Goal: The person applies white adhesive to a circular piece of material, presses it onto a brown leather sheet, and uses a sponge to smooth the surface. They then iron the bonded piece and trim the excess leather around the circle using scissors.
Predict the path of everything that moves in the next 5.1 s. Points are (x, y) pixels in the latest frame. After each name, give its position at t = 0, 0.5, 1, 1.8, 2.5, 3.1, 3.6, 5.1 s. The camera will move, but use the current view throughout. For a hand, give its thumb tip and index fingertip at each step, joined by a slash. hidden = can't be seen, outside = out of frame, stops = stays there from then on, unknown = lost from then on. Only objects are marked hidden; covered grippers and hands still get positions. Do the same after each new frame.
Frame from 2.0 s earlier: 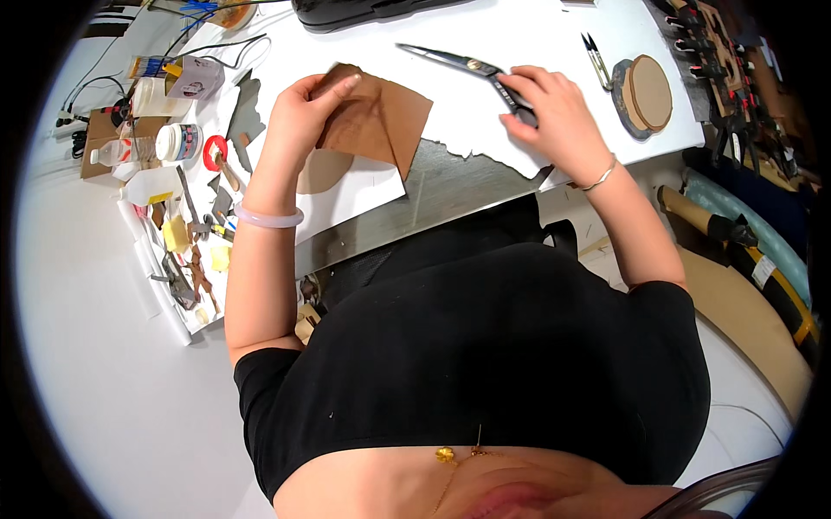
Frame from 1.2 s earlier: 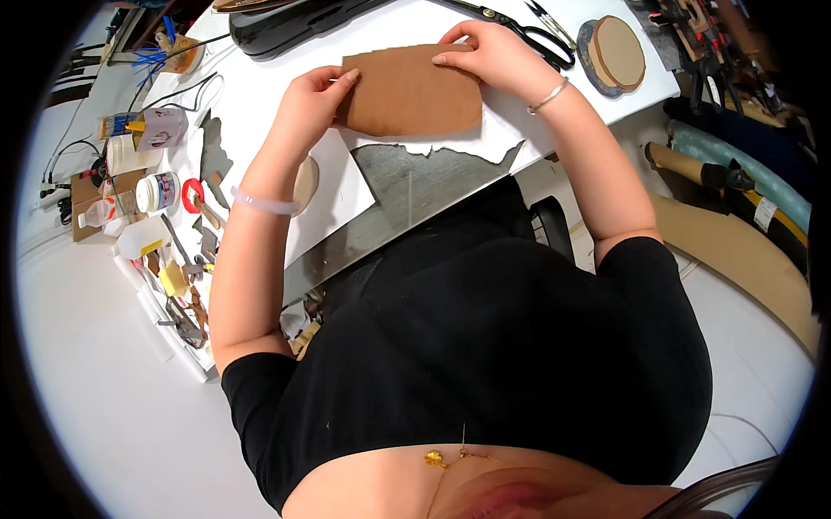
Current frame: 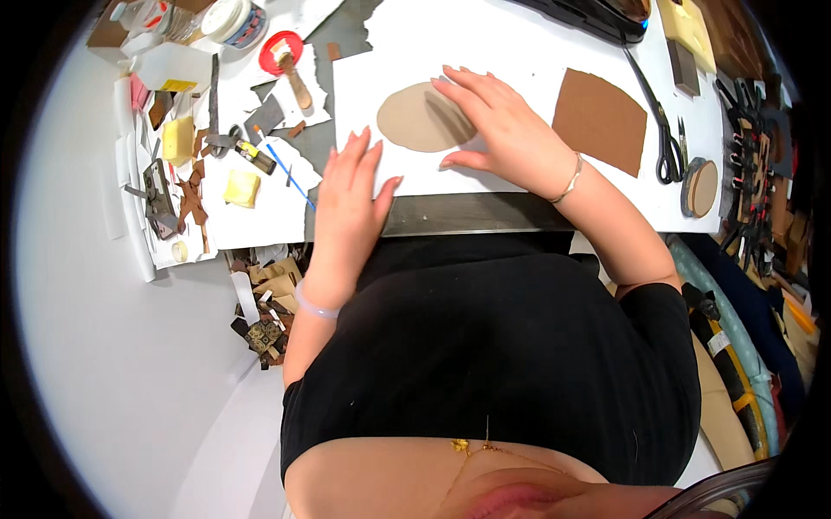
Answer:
white paper sheet: (422, 149) (419, 131) stops
wooden-handled glue brush: (295, 79) (295, 79) (285, 15) outside (486, 59) (449, 68) (419, 63) outside
left hand: (392, 179)/(379, 145) (354, 178)/(334, 145) (301, 96)/(282, 68) (297, 182)/(291, 160) (431, 216)/(433, 173) (445, 215)/(432, 163) (445, 217)/(433, 165) (442, 211)/(431, 168)
right hand: (450, 151)/(443, 86) (358, 90)/(317, 77) (290, 5)/(292, 3) (192, 1)/outside (525, 26)/(516, 36) (450, 67)/(451, 58) (424, 65)/(419, 58) outside

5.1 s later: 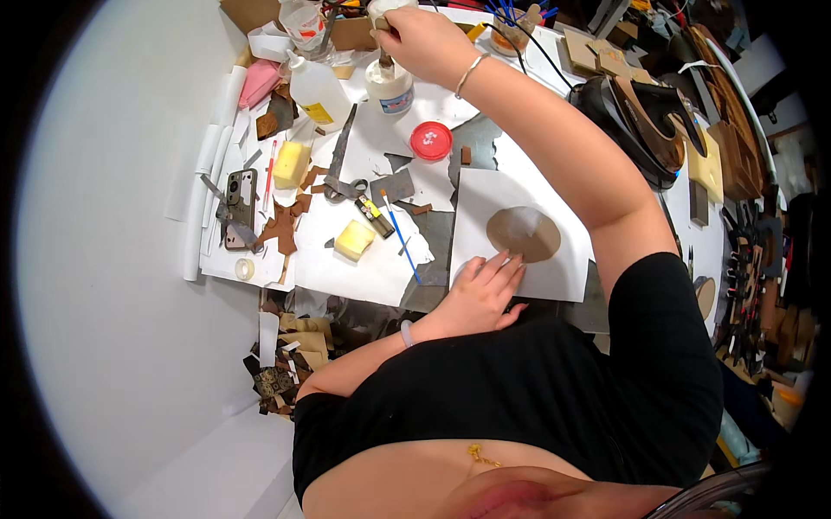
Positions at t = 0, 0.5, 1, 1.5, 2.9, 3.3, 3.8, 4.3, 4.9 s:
wooden-handled glue brush: (384, 47) (528, 82) (589, 226) (570, 246) (564, 270) (577, 248) (529, 201) (513, 212) (526, 197)
right hand: (375, 36)/(390, 37) (571, 62)/(569, 73) (591, 233)/(595, 226) (573, 246)/(572, 238) (568, 280)/(564, 269) (587, 249)/(585, 240) (535, 197)/(533, 193) (521, 217)/(518, 209) (534, 196)/(535, 189)

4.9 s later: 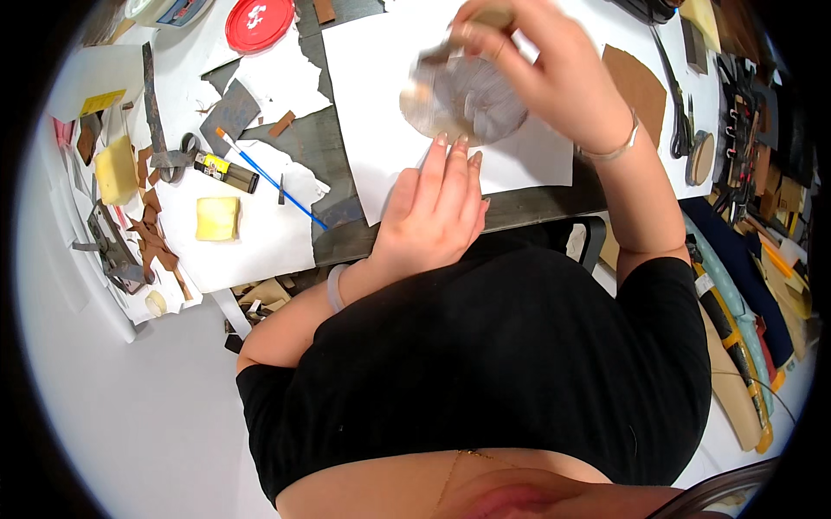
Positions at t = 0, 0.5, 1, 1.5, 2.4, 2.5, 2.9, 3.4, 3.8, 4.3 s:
wooden-handled glue brush: (452, 48) (484, 62) (512, 70) (566, 119) (601, 95) (571, 129) (593, 107) (547, 148) (510, 149) (543, 154)
left hand: (471, 201)/(466, 164) (470, 200)/(467, 162) (470, 199)/(469, 161) (471, 203)/(471, 162) (469, 199)/(466, 154) (470, 198)/(468, 153) (473, 197)/(468, 153) (391, 84)/(451, 74) (402, 69)/(453, 67) (410, 73)/(463, 67)
right hand: (467, 44)/(466, 31) (502, 55)/(505, 45) (541, 55)/(536, 44) (577, 127)/(578, 108) (605, 97)/(610, 90) (583, 135)/(586, 124) (600, 110)/(602, 101) (548, 167)/(556, 160) (519, 173)/(517, 156) (542, 162)/(542, 146)

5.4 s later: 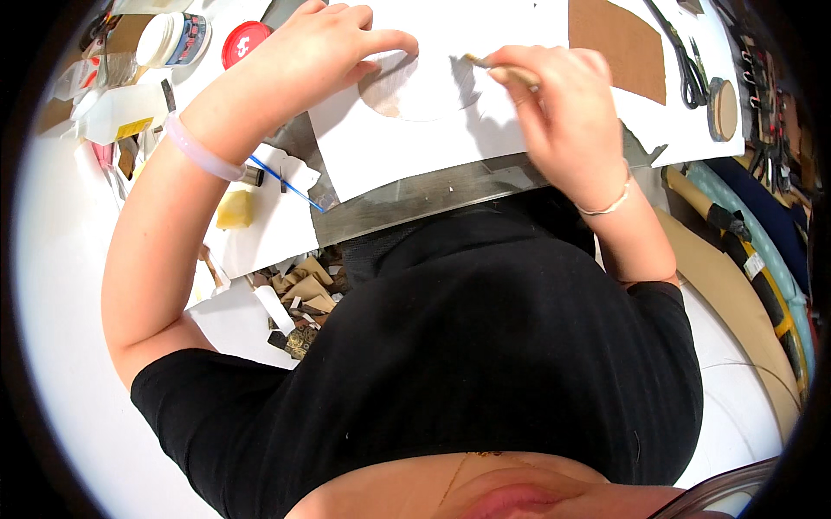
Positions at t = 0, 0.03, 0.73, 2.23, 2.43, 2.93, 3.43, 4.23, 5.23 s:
white paper sheet: (415, 97) (415, 97) (422, 98) (404, 111) (402, 110) (417, 100) stops
wooden-handled glue brush: (500, 69) (476, 82) (515, 66) (406, 98) (402, 98) (441, 125) (500, 97) (235, 54) (231, 53)
yellow sponge: (235, 209) (235, 209) (235, 209) (235, 209) (235, 209) (235, 209) (235, 209) (235, 209) (297, 181)
left hand: (370, 60)/(416, 47) (371, 61)/(416, 47) (380, 72)/(417, 49) (337, 57)/(390, 46) (337, 59)/(393, 43) (330, 63)/(384, 50) (342, 58)/(405, 51) (256, 260)/(234, 268) (277, 233)/(314, 165)
right hand: (501, 103)/(489, 84) (483, 114)/(470, 100) (506, 79)/(506, 60) (404, 131)/(386, 117) (411, 123)/(386, 108) (449, 133)/(425, 121) (518, 114)/(513, 95) (273, 38)/(213, 52) (361, 222)/(317, 154)

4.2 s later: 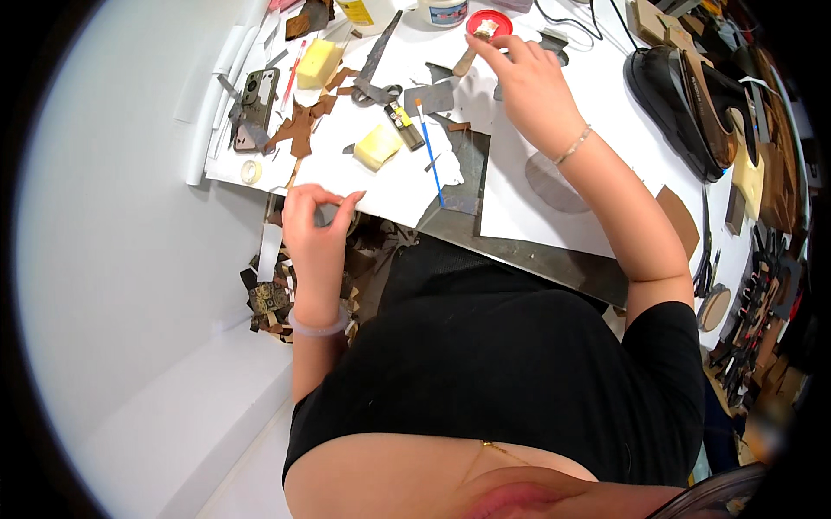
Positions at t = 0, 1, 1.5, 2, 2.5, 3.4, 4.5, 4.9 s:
white paper sheet: (552, 192) (552, 192) (552, 192) (552, 192) (552, 192) (552, 192) (554, 176) (555, 171)
yellow sponge: (377, 148) (505, 177) (649, 190) (571, 183) (570, 158) (604, 155) (594, 177) (573, 178)
left hand: (355, 197)/(336, 186) (469, 193)/(507, 176) (529, 232)/(540, 206) (544, 232)/(556, 205) stops
right hand: (511, 76)/(476, 43) (526, 230)/(568, 180) (640, 206)/(654, 190) (580, 198)/(580, 178) (577, 165)/(578, 149) (605, 168)/(609, 156) (598, 188)/(602, 178) (584, 186)/(589, 177)

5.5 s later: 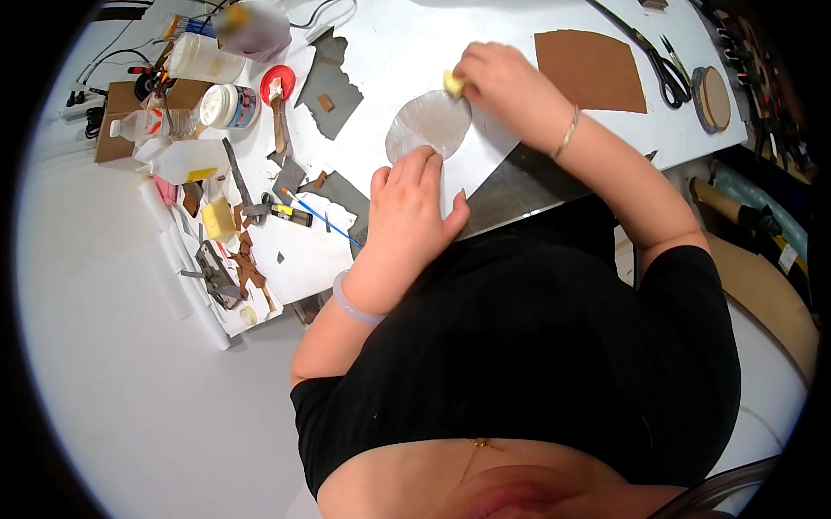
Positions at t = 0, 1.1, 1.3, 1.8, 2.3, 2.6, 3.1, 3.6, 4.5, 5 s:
round tan piece: (428, 127) (424, 133) (426, 134) (434, 142) (437, 163) (438, 167) (440, 171) (443, 173) (445, 175) (440, 181)
white paper sheet: (426, 132) (420, 153) (421, 154) (428, 171) (440, 177) (440, 180) stops
yellow sponge: (454, 82) (411, 116) (407, 120) (398, 164) (422, 161) (429, 212) (435, 202) (454, 233) (518, 196) (412, 177)
left hand: (456, 197)/(439, 158) (373, 98)/(405, 99) (371, 96)/(405, 99) (372, 121)/(407, 118) (371, 155)/(404, 141) (383, 165)/(405, 147) (397, 186)/(409, 152) (400, 184)/(416, 151) (396, 176)/(428, 148) (460, 240)/(449, 206)
right hand: (470, 95)/(463, 87) (421, 130)/(426, 116) (419, 132)/(423, 122) (418, 176)/(416, 168) (437, 176)/(442, 166) (445, 208)/(446, 197) (453, 206)/(450, 193) (462, 221)/(465, 211) (531, 194)/(528, 180) (433, 168)/(416, 162)

